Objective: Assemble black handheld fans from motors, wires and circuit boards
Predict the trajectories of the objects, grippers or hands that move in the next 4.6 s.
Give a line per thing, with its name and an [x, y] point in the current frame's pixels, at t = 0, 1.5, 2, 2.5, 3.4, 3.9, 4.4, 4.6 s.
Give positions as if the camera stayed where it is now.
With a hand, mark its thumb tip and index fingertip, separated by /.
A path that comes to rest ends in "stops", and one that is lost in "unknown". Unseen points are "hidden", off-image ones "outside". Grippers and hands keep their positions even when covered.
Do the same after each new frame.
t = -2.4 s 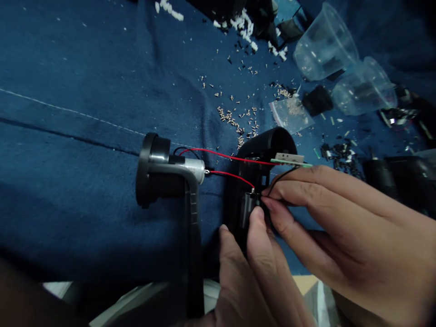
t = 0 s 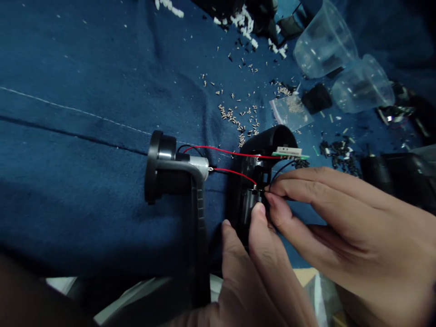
black fan rear shell with battery compartment: [256, 186] hidden hidden hidden [258, 195] [251, 191] [248, 195] [245, 203]
right hand: [275, 198]/[273, 197] [248, 176]/[263, 194] [258, 175]/[266, 190] [261, 174]/[270, 187] [265, 158]/[252, 150] [265, 156]/[252, 153] [261, 163]/[251, 131] [261, 164]/[246, 132]

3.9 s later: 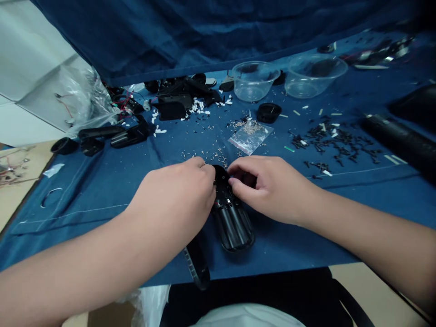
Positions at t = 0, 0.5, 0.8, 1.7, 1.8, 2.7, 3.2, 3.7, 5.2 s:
black fan front housing with motor: [196, 262] [196, 262] [196, 262] [196, 262] [196, 262] [196, 262] [196, 262] [196, 262] [177, 225]
black fan rear shell with battery compartment: [232, 211] [230, 214] [228, 220] [220, 208] [219, 206] [227, 208] [226, 210] [227, 210] [227, 207]
small green circuit board with switch: hidden hidden hidden hidden hidden [224, 175] [226, 178] hidden [230, 187]
left hand: [203, 180]/[202, 191] [208, 180]/[205, 191] [209, 182]/[207, 194] [218, 186]/[222, 185] [218, 184]/[221, 183] [229, 187]/[225, 177] [231, 188]/[226, 178] [235, 187]/[227, 180] [175, 234]/[183, 191]
right hand: [231, 183]/[228, 182] [231, 188]/[221, 169] [230, 190]/[217, 172] [231, 185]/[221, 161] [230, 185]/[221, 163] [236, 187]/[222, 178] [238, 194]/[220, 181] [230, 189]/[222, 181] [230, 190]/[227, 184]

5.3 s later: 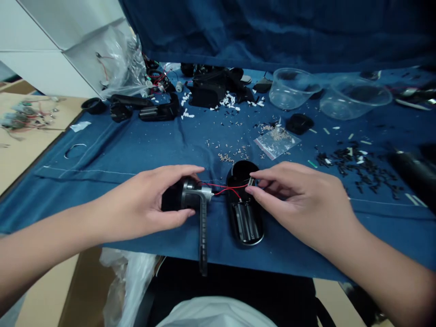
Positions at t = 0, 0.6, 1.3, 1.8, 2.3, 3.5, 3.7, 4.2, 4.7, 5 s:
black fan front housing with motor: [199, 203] [232, 223] [229, 227] [227, 227] [228, 229] [227, 231] [226, 228] [226, 236] stops
small green circuit board with switch: [252, 183] [251, 183] [249, 185] [250, 183] [244, 179] [250, 178] [251, 181] [255, 183] [257, 192] [256, 193]
left hand: [194, 211]/[206, 174] [230, 233]/[242, 198] [222, 245]/[232, 203] [223, 239]/[233, 200] [222, 237]/[233, 204] [227, 239]/[231, 206] [228, 233]/[232, 203] [229, 236]/[234, 210] stops
right hand: [252, 184]/[250, 178] [254, 187]/[248, 179] [258, 187]/[248, 179] [257, 188]/[249, 177] [258, 185]/[247, 174] [258, 183]/[251, 178] [260, 185]/[253, 180] [262, 190]/[258, 184] [262, 196]/[256, 191] [259, 196]/[256, 194]

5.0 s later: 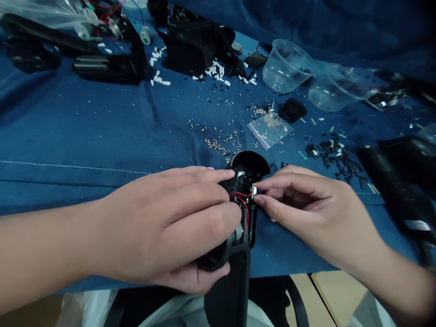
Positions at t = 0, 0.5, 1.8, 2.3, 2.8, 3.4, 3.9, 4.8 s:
black fan front housing with motor: [228, 258] [228, 260] [227, 243] [220, 242] [210, 233] [228, 208] [233, 223] [250, 274]
black fan rear shell with battery compartment: [247, 194] [247, 194] [242, 196] [248, 195] [252, 192] [260, 193] [255, 201] [275, 276]
small green circuit board with switch: [253, 191] [251, 191] [249, 181] [256, 176] [269, 184] hidden hidden hidden
left hand: [227, 260]/[234, 222] [227, 265]/[238, 228] [223, 241]/[230, 215] [221, 254]/[240, 215] [212, 257]/[234, 200] [219, 213]/[227, 148] [225, 226]/[248, 141] [247, 296]/[273, 178]
right hand: [257, 195]/[253, 192] [254, 196]/[251, 192] [250, 188]/[244, 184] [272, 178]/[226, 162] [275, 187]/[240, 166] [266, 220]/[223, 154] [256, 234]/[216, 161] unknown

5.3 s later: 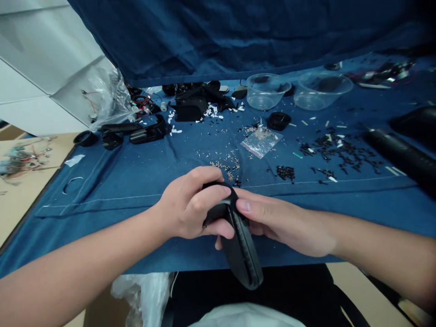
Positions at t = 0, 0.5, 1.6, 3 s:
black fan front housing with motor: [233, 229] [225, 209] [221, 198] [236, 198]
black fan rear shell with battery compartment: [245, 231] [241, 210] [236, 192] [248, 223]
left hand: [237, 245]/[229, 195] [241, 234]/[228, 201] [237, 229]/[233, 168] [223, 213]/[227, 163]
right hand: [234, 203]/[202, 205] [229, 247]/[210, 181] [242, 211]/[216, 175] [234, 195]/[227, 197]

